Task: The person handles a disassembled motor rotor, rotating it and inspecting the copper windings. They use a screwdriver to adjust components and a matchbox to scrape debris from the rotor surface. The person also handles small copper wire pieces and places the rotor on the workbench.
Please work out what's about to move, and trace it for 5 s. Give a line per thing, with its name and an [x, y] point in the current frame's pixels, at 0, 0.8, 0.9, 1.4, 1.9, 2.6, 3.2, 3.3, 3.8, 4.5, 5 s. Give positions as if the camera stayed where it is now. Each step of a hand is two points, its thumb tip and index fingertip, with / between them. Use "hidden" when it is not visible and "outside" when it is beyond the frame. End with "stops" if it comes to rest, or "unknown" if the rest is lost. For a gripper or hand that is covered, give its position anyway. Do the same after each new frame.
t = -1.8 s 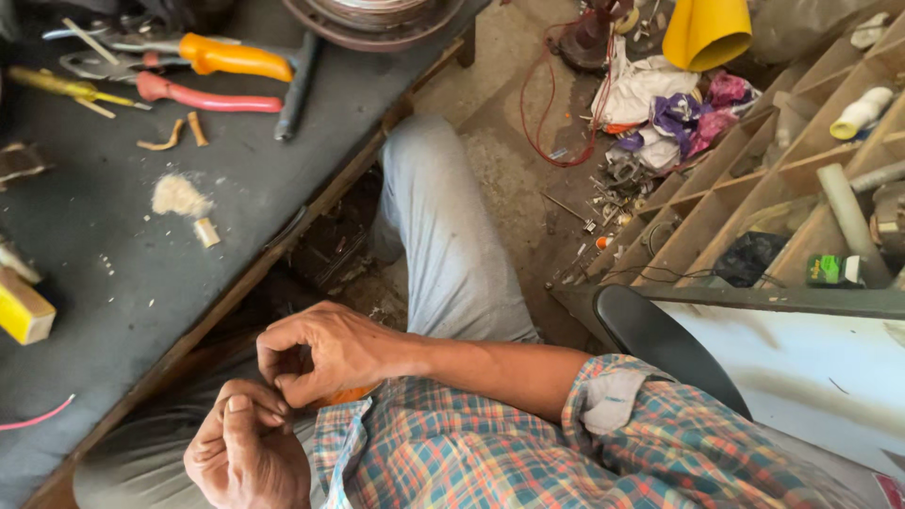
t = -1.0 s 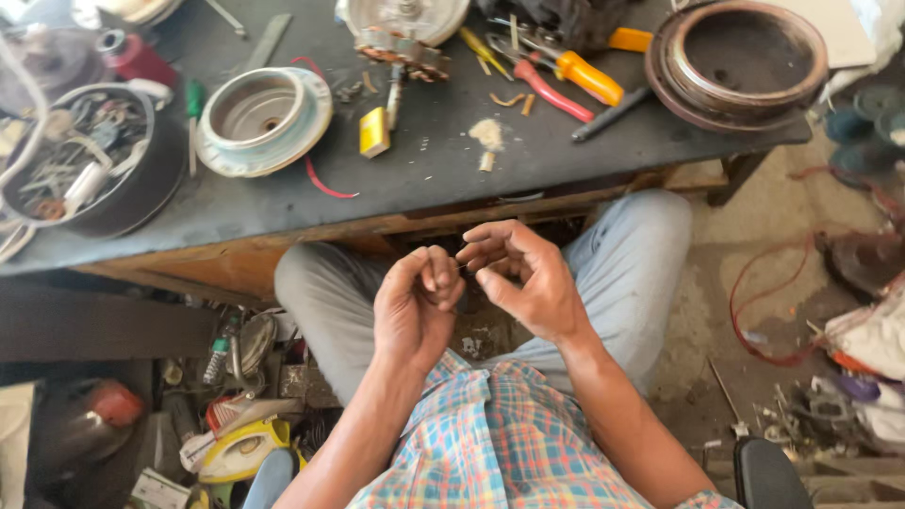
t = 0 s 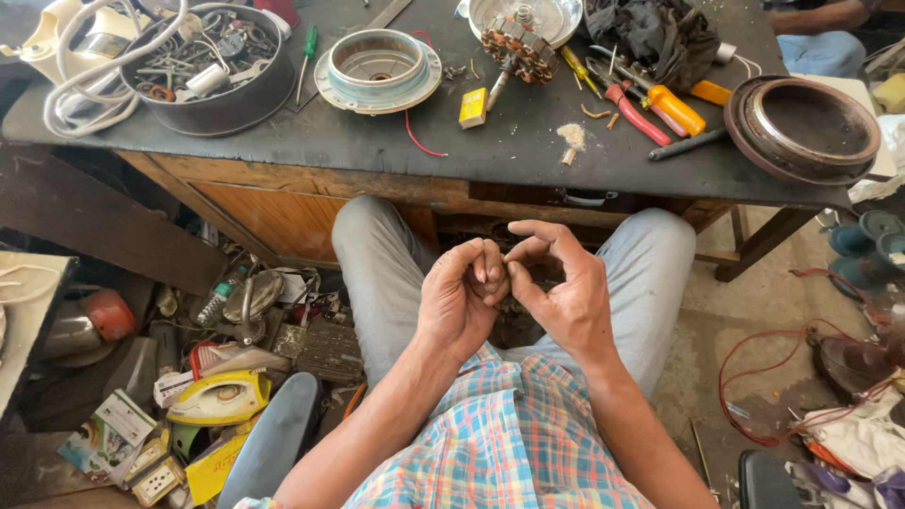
left hand: [472, 240]/[472, 278] [465, 244]/[460, 283] [464, 244]/[459, 283] [463, 243]/[459, 284] [482, 241]/[477, 280] [475, 233]/[473, 271] [449, 235]/[451, 279] [448, 236]/[453, 279] [458, 241]/[465, 282] [502, 209]/[510, 239] [517, 103]/[509, 85]
right hand: [514, 270]/[515, 225] [528, 269]/[528, 230] [522, 277]/[521, 237] [519, 269]/[527, 237] [525, 266]/[531, 236] [525, 269]/[530, 245] [507, 274]/[504, 250] [495, 284]/[493, 257] [499, 268]/[504, 253] [551, 204]/[560, 195] [625, 74]/[630, 67]

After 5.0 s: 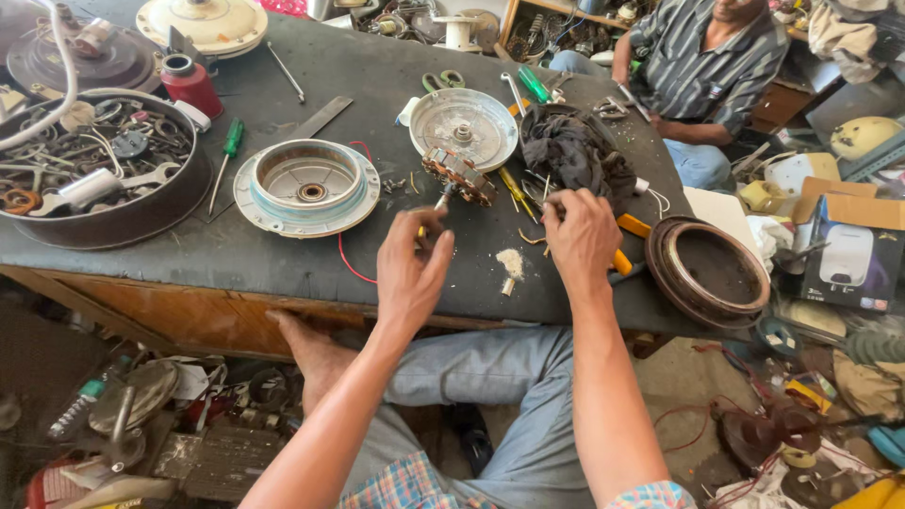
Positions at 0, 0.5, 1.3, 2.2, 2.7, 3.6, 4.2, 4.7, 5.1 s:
copper-wound motor rotor with steel shaft: [458, 177] [451, 174] [465, 178] [469, 222] [479, 226] [473, 217] [471, 214] [467, 209] [466, 208]
copper-wound stator disc without shaft: hidden hidden hidden hidden [674, 83] [625, 180] [633, 164] [570, 218] [562, 233]
left hand: [445, 239]/[438, 218] [425, 232]/[420, 187] [426, 234]/[420, 193] [425, 232]/[421, 199] [441, 234]/[436, 201] [442, 233]/[431, 202] stops
right hand: [548, 207]/[552, 202] [471, 158]/[458, 150] [471, 208]/[475, 163] [464, 275]/[484, 205] [474, 267]/[496, 207] [632, 209]/[633, 175] [643, 187]/[651, 159] [608, 260]/[590, 225] [600, 269]/[592, 245]

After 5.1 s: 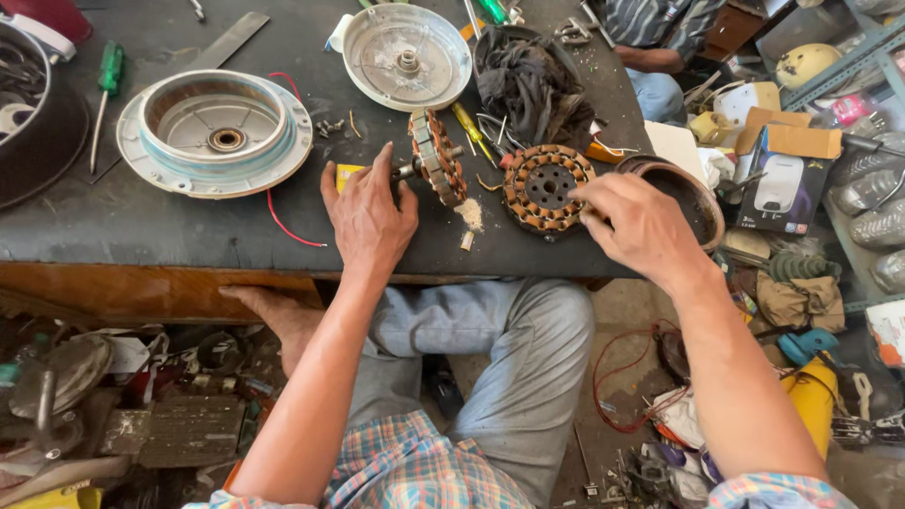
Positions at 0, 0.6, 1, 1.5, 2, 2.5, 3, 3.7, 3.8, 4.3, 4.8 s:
copper-wound motor rotor with steel shaft: [436, 158] [438, 162] [438, 161] [436, 160] [433, 160] [430, 165] [439, 170] [443, 172] [443, 176] [456, 184] [384, 231]
thin copper wire strand: hidden hidden hidden hidden hidden hidden [539, 197] [531, 248] [534, 253] [511, 270] [437, 311]
left hand: [401, 187]/[387, 145] [399, 186]/[386, 145] [399, 185]/[385, 144] [397, 184]/[384, 142] [397, 185]/[382, 143] [397, 184]/[380, 141] [399, 189]/[383, 144] [396, 190]/[382, 143] [395, 191]/[381, 143] [396, 200]/[383, 148] [432, 309]/[399, 250]
right hand: [587, 222]/[578, 197] [513, 204]/[519, 194] [514, 186]/[521, 184] [508, 199]/[512, 192] [509, 185]/[517, 187] [516, 170]/[514, 172] [555, 203]/[553, 195] [542, 260]/[551, 246] [541, 262]/[552, 249] [515, 278]/[526, 266] [443, 318]/[447, 305]

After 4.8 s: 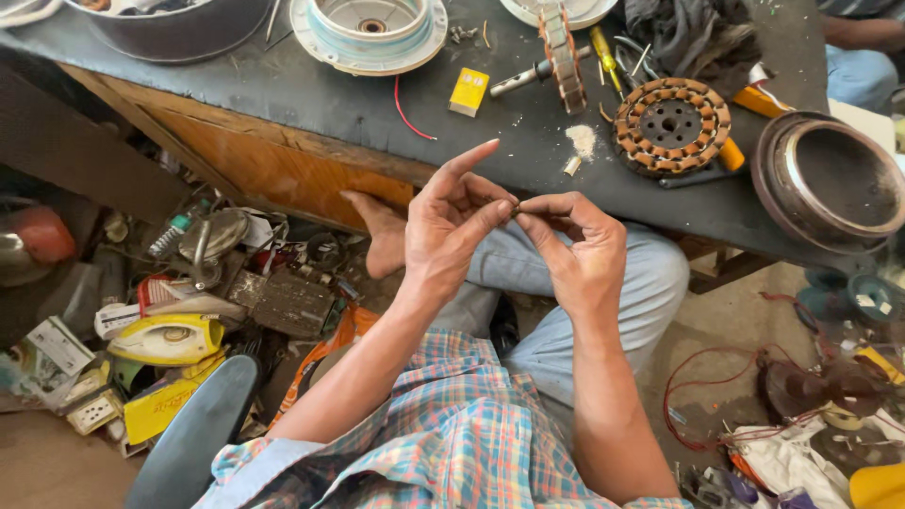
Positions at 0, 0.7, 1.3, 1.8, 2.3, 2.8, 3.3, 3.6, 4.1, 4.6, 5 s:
thin copper wire strand: [515, 211] [513, 211] [479, 225] [494, 241] [510, 258] [515, 257] [528, 249] [515, 259] [534, 241] [483, 241] [478, 233]
left hand: [511, 205]/[493, 140] [463, 218]/[448, 163] [469, 220]/[451, 159] [500, 266]/[489, 165] [506, 272]/[506, 192] [508, 268]/[499, 184] [505, 274]/[501, 187] [507, 273]/[499, 186] [500, 264]/[498, 192] [477, 233]/[466, 181] [472, 229]/[457, 176]
right hand: [520, 220]/[526, 209] [526, 217]/[532, 205] [486, 237]/[491, 225] [512, 255]/[484, 231] [520, 262]/[512, 231] [520, 255]/[528, 233] [555, 239]/[564, 205] [525, 265]/[516, 226] [567, 225]/[575, 206] [477, 248]/[494, 224] [483, 238]/[491, 225]

